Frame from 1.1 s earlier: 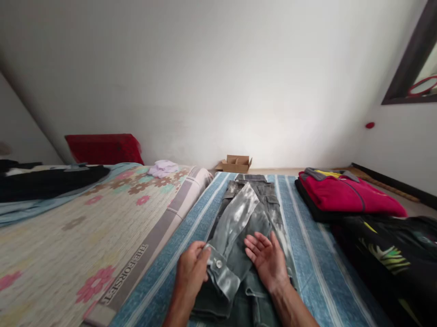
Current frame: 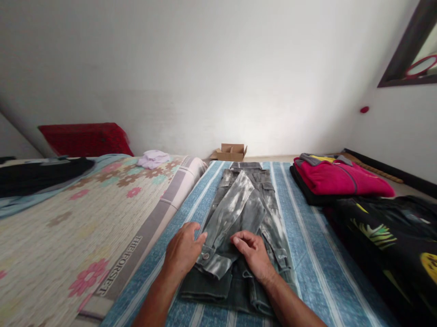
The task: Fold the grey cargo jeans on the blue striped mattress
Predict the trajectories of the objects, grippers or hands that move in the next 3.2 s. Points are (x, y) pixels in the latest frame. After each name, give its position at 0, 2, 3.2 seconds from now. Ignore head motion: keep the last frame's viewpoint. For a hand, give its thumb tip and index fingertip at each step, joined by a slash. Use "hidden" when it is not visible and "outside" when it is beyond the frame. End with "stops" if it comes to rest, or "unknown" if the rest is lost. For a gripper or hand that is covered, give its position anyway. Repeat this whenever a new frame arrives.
grey tie-dye denim garment: (240, 223) (243, 209) (243, 207)
left hand: (203, 232)/(201, 229) (272, 196)/(275, 194) (261, 198)/(265, 200)
right hand: (233, 238)/(232, 243) (258, 235)/(259, 240) (261, 233)/(258, 238)

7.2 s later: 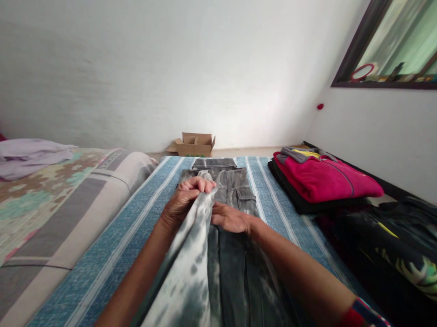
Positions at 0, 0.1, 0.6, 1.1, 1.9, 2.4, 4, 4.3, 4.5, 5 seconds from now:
left hand: (207, 194)/(200, 193) (207, 194)/(200, 193) (220, 196)/(216, 196) (231, 200)/(235, 200) (238, 210)/(232, 201) (236, 206)/(234, 210) (241, 199)/(236, 207) (237, 203)/(230, 198) (238, 205)/(232, 197) (240, 207)/(233, 200)

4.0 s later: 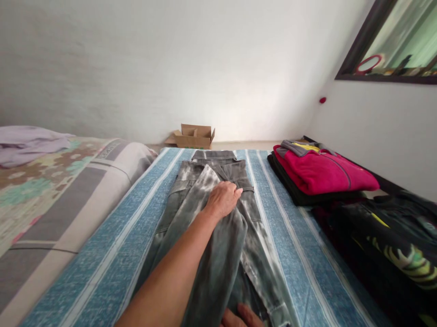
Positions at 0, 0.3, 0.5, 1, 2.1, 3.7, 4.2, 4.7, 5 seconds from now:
left hand: (240, 190)/(235, 198) (236, 194)/(229, 189) (237, 196)/(231, 189) (238, 198)/(232, 191) (237, 198)/(232, 192) (167, 212)/(178, 202) (171, 210)/(179, 201) (170, 206)/(177, 196) (177, 208)/(177, 197)

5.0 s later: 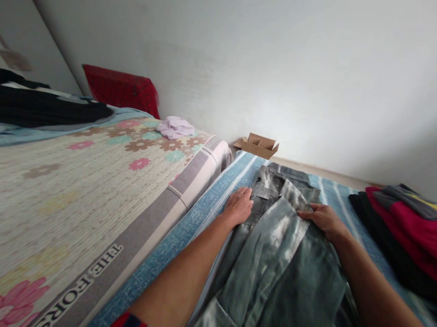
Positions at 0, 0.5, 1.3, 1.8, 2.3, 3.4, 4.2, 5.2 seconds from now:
grey tie-dye denim garment: (280, 247) (282, 245) (278, 245) (275, 242) (276, 244) (278, 252) (277, 270) (294, 289)
left hand: (252, 201)/(252, 191) (263, 209)/(263, 197) (263, 212)/(262, 198) (261, 212)/(261, 197) (259, 211)/(264, 198) (261, 209)/(261, 198) (246, 240)/(252, 225) (241, 280)/(241, 256)
right hand: (297, 211)/(298, 211) (296, 213)/(295, 212) (290, 184)/(294, 192) (287, 180)/(288, 186) (288, 188)/(293, 185) (258, 237)/(266, 214) (260, 236)/(268, 215) outside/(287, 292)

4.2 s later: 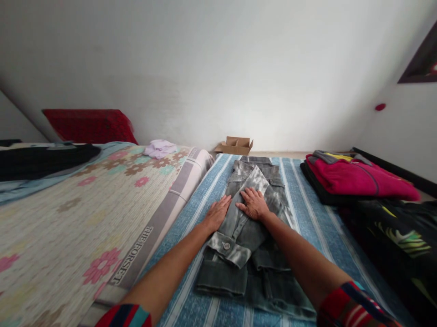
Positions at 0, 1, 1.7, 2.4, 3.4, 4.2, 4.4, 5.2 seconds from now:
left hand: (228, 210)/(232, 201) (224, 224)/(227, 219) (228, 226)/(220, 238) (224, 229)/(223, 236) (255, 223)/(248, 209) stops
right hand: (236, 204)/(241, 192) (263, 234)/(252, 224) (276, 234)/(270, 237) (261, 260)/(247, 246) (285, 209)/(277, 197) (278, 200)/(274, 198) (277, 199)/(276, 202) (284, 200)/(277, 195)

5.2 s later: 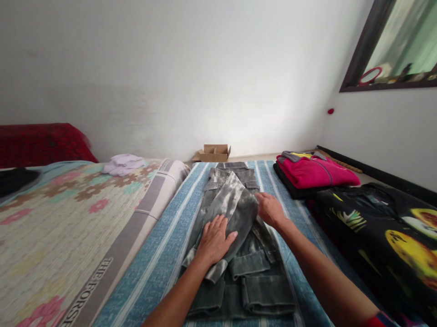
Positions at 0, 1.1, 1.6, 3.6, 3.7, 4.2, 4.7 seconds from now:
grey tie-dye denim garment: (235, 226) (235, 225) (235, 225) (233, 220) (233, 219) (231, 214) (233, 211)
left hand: (234, 232)/(227, 219) (237, 237)/(232, 223) (214, 310)/(226, 271) (208, 278)/(222, 249) (208, 278)/(221, 250) (208, 268)/(221, 240) (211, 264)/(222, 230)
right hand: (259, 203)/(253, 199) (236, 273)/(237, 253) (248, 308)/(224, 289) (222, 277)/(222, 270) (222, 275)/(221, 269) (220, 264)/(213, 250) (228, 255)/(224, 251)

